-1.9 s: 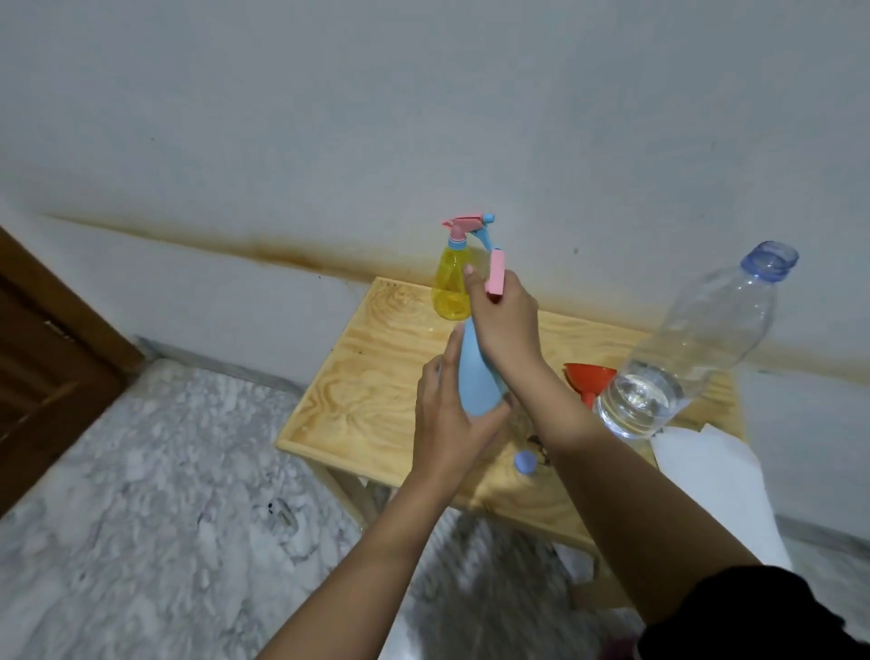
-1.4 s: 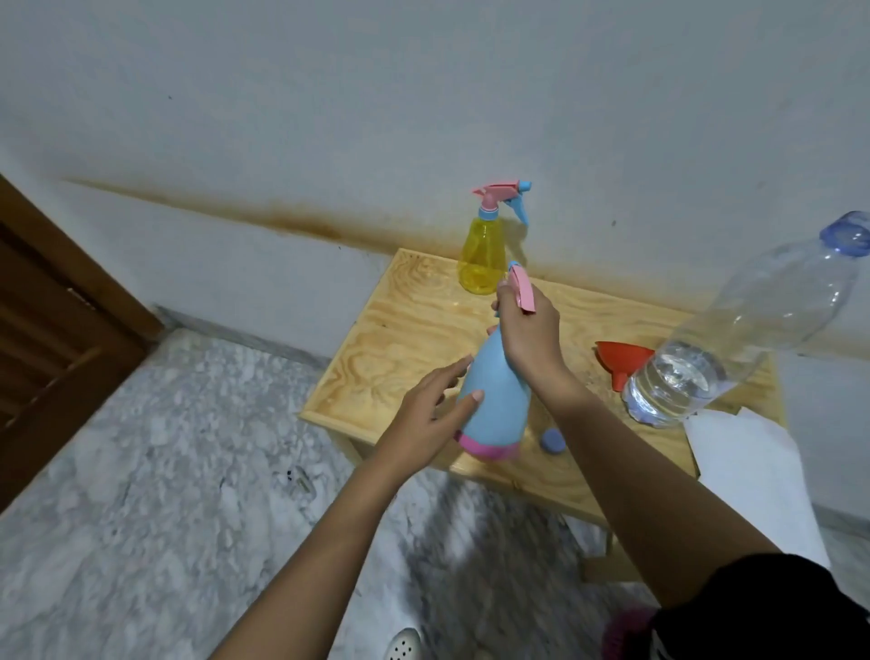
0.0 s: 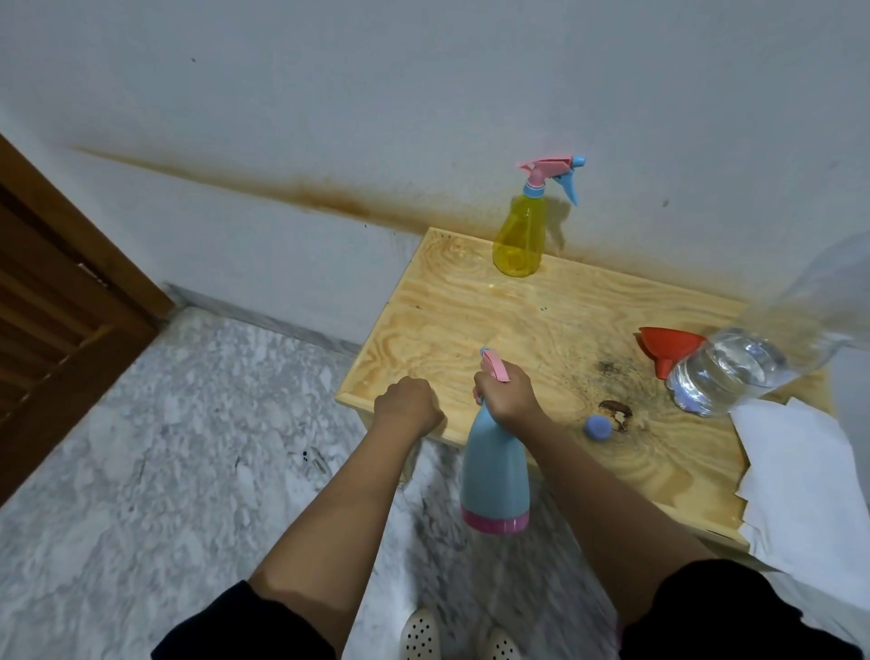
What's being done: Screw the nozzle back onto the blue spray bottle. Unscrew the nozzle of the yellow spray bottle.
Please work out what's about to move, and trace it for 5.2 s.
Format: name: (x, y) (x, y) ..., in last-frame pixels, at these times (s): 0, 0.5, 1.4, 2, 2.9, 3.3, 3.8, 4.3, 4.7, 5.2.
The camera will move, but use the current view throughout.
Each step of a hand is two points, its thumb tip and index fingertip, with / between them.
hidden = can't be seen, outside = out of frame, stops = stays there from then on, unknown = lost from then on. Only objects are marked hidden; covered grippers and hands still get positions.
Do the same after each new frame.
blue spray bottle: (495, 465) (490, 461) (497, 442) (577, 344) (605, 258) (617, 256) (610, 249) (612, 247) (618, 243) (618, 243)
left hand: (429, 407)/(420, 402) (431, 406)/(422, 408) (443, 399)/(430, 404) (594, 380)/(579, 328) (618, 284)/(621, 249) (610, 280)/(605, 246) (593, 269)/(589, 244) (590, 268)/(592, 248) (521, 256)/(507, 248) (531, 225)/(527, 215)
right hand: (482, 380)/(483, 396) (482, 375)/(481, 388) (500, 355)/(500, 365) (616, 265)/(617, 271) (631, 210)/(660, 207) (617, 230)/(669, 205) (612, 222)/(668, 208) (626, 243)/(674, 212) (567, 243)/(574, 232) (519, 191)/(538, 185)

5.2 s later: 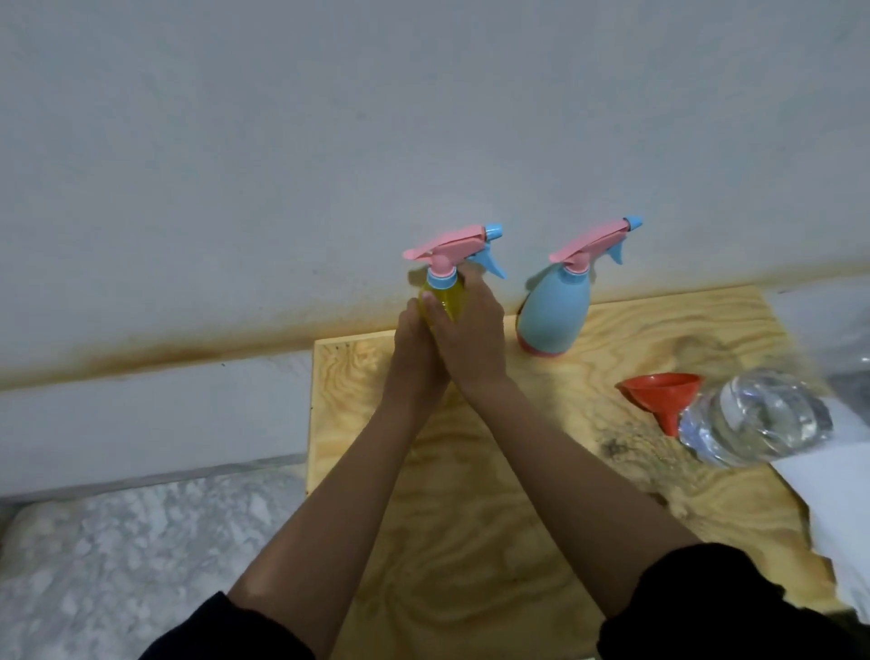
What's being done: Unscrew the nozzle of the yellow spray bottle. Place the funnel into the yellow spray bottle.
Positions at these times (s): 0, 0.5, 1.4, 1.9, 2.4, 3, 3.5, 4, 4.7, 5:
yellow spray bottle: (443, 306) (494, 377) (563, 420) (571, 422) (552, 405) (521, 413) (513, 427) (519, 427) (530, 426) (530, 425)
pink and blue spray nozzle with tube: (451, 248) (538, 285) (590, 324) (617, 325) (665, 263) (699, 167) (563, 384) (563, 391) stops
red plastic funnel: (663, 396) (663, 396) (663, 396) (663, 396) (663, 396) (663, 396) (663, 396) (663, 396) (654, 377) (655, 372)
left hand: (458, 318)/(444, 300) (526, 406)/(474, 350) (604, 448)/(543, 387) (637, 435)/(557, 366) (601, 439)/(533, 380) (558, 438)/(504, 390) (551, 452)/(488, 393) (541, 453)/(491, 395) (546, 454)/(511, 388) (547, 453)/(504, 388)
right hand: (428, 288)/(447, 267) (504, 316)/(515, 315) (596, 362)/(584, 343) (578, 369)/(604, 329) (616, 325)/(635, 305) (666, 236)/(681, 221) (576, 404)/(591, 398) (588, 402)/(613, 385) (629, 373)/(712, 363) (623, 362)/(705, 353)

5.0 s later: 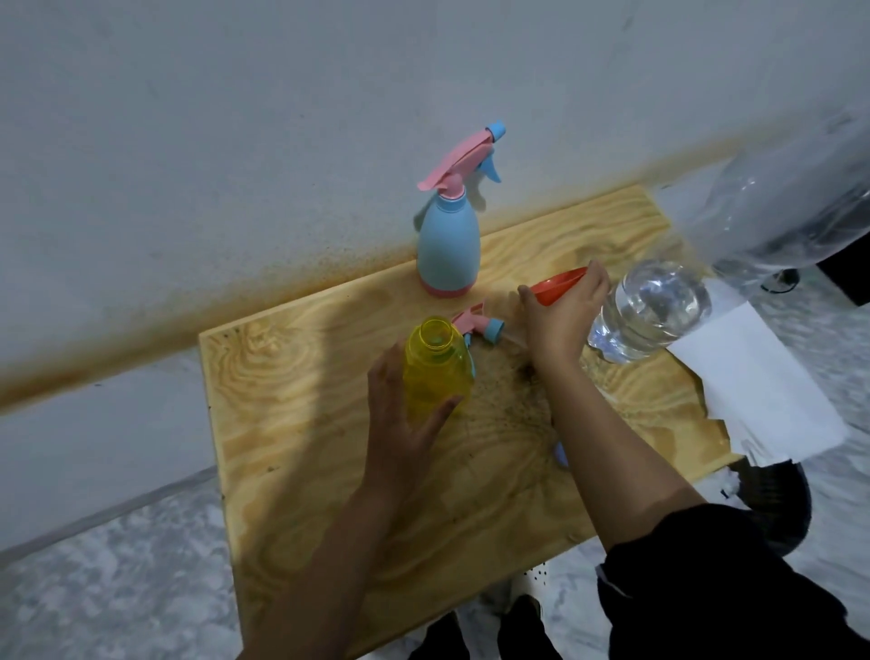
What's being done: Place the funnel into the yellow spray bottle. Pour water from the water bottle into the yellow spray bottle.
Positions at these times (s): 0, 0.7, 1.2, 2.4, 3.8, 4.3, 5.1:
red plastic funnel: (556, 287) (468, 257) (441, 310) (432, 313) stops
clear plastic water bottle: (748, 231) (748, 231) (748, 231) (748, 231) (775, 220) (688, 330) (741, 289)
left hand: (455, 392)/(401, 338) (457, 393)/(402, 336) (458, 390)/(402, 334) (521, 434)/(472, 402) (838, 174)/(692, 112) (696, 322)/(563, 332) (670, 300)/(553, 315)
right hand: (522, 284)/(594, 258) (465, 297)/(508, 232) (440, 364)/(474, 262) (582, 425)/(578, 357) (742, 311)/(793, 137) (699, 392)/(684, 265) (740, 352)/(711, 216)

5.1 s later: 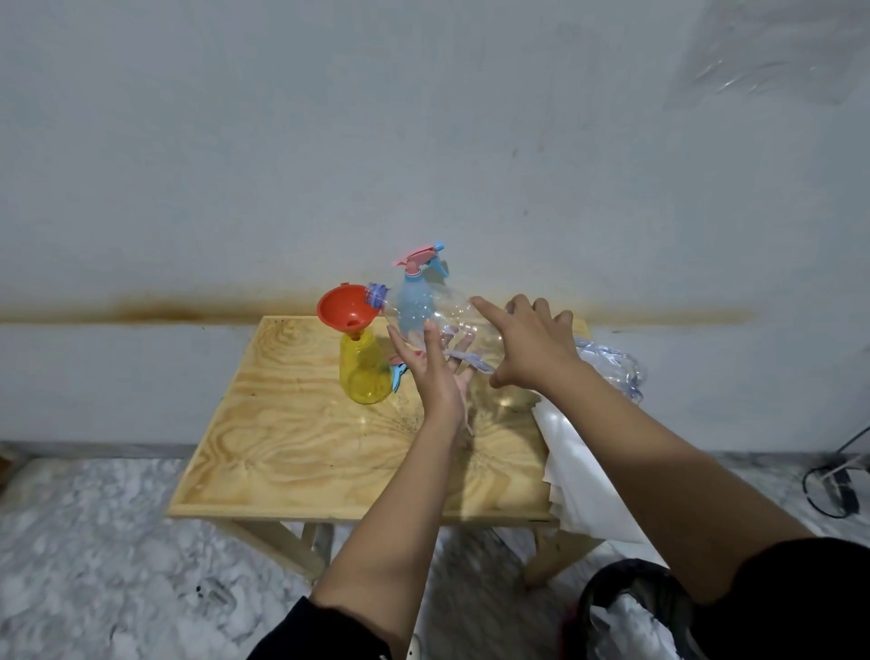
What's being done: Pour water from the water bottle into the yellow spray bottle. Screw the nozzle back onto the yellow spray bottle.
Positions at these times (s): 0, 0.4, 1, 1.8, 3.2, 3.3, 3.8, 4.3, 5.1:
clear plastic water bottle: (496, 340) (503, 337) (509, 329) (510, 327) (516, 290) (519, 292) (533, 304) stops
left hand: (434, 320)/(396, 322) (434, 318)/(398, 325) (432, 313)/(405, 325) (433, 310)/(405, 323) (532, 280)/(493, 226) (536, 282)/(499, 228) (548, 305)/(515, 242) (544, 307)/(511, 249) (378, 367)/(339, 352)
right hand: (488, 376)/(474, 293) (492, 370)/(473, 287) (497, 358)/(473, 279) (497, 357)/(472, 279) (487, 324)/(533, 274) (490, 326)/(534, 277) (497, 343)/(544, 300) (531, 344)/(544, 312) (388, 353)/(414, 312)

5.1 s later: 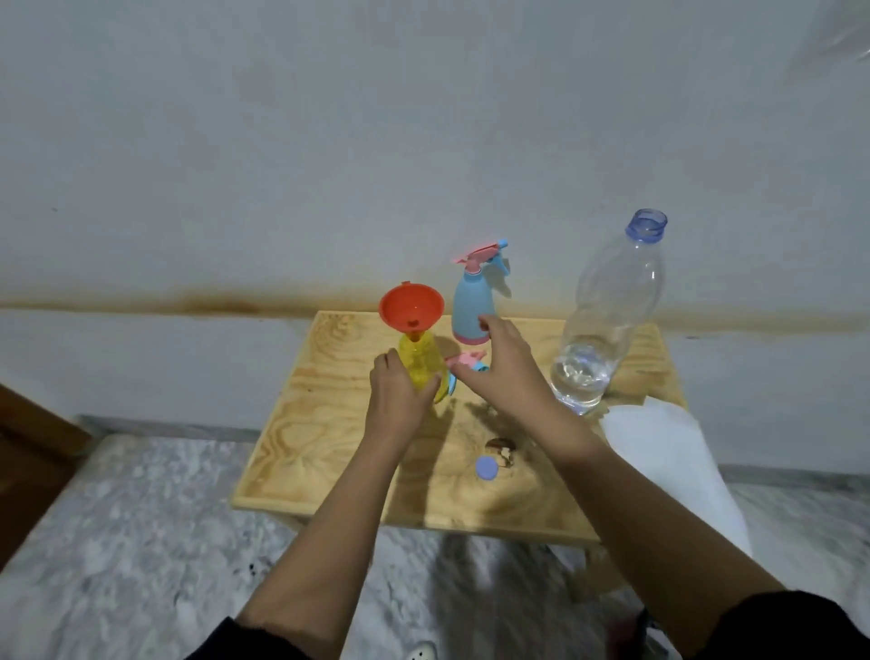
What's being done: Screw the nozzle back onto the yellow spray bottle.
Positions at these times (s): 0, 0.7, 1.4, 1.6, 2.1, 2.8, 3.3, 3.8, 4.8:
pink and blue spray nozzle with tube: (468, 362) (468, 362) (468, 362) (468, 362) (468, 362) (468, 362) (468, 362) (461, 362) (417, 177)
red plastic funnel: (412, 309) (399, 302) (389, 294) (388, 296) (447, 292) (490, 343) (480, 335) (467, 325) (467, 325)
left hand: (438, 372)/(396, 354) (427, 357)/(408, 328) (428, 353)/(411, 326) (427, 355)/(410, 327) (424, 359)/(409, 335) stops
right hand: (451, 359)/(478, 315) (374, 320)/(427, 274) (375, 316)/(425, 269) (375, 317)/(428, 273) (444, 314)/(499, 282) (481, 363)/(527, 346) (476, 347)/(483, 338) (469, 359)/(479, 358) (416, 204)/(428, 185)

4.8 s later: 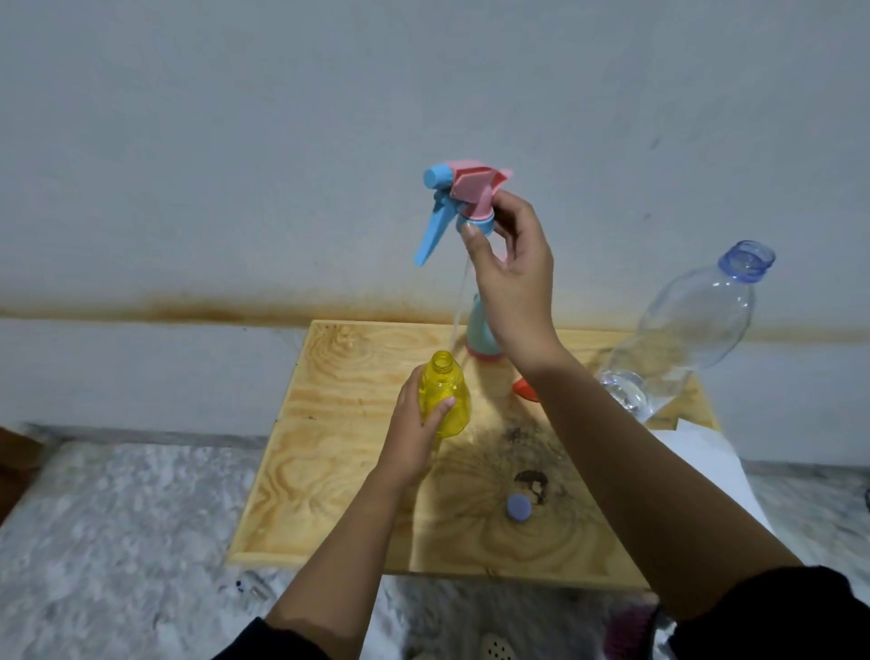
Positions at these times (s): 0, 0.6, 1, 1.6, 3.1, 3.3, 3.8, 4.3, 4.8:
yellow spray bottle: (444, 393) (442, 393) (442, 397) (456, 394) (453, 388) (456, 394) (467, 402) (461, 402) (461, 456)
pink and blue spray nozzle with tube: (468, 188) (438, 326) (442, 335) (455, 301) (463, 286) (465, 288) (461, 294) (445, 299) (461, 328)
left hand: (452, 396)/(427, 362) (457, 394)/(436, 361) (469, 410)/(429, 369) (468, 407)/(431, 349) (478, 393)/(430, 327) (478, 397)/(435, 328) (484, 407)/(447, 344) (488, 424)/(437, 350) (473, 472)/(450, 395)
right hand: (471, 225)/(483, 199) (439, 347)/(448, 329) (440, 358)/(453, 341) (455, 333)/(463, 318) (453, 317)/(458, 304) (453, 321)/(450, 305) (445, 326)/(468, 308) (451, 324)/(461, 319) (437, 334)/(431, 317)

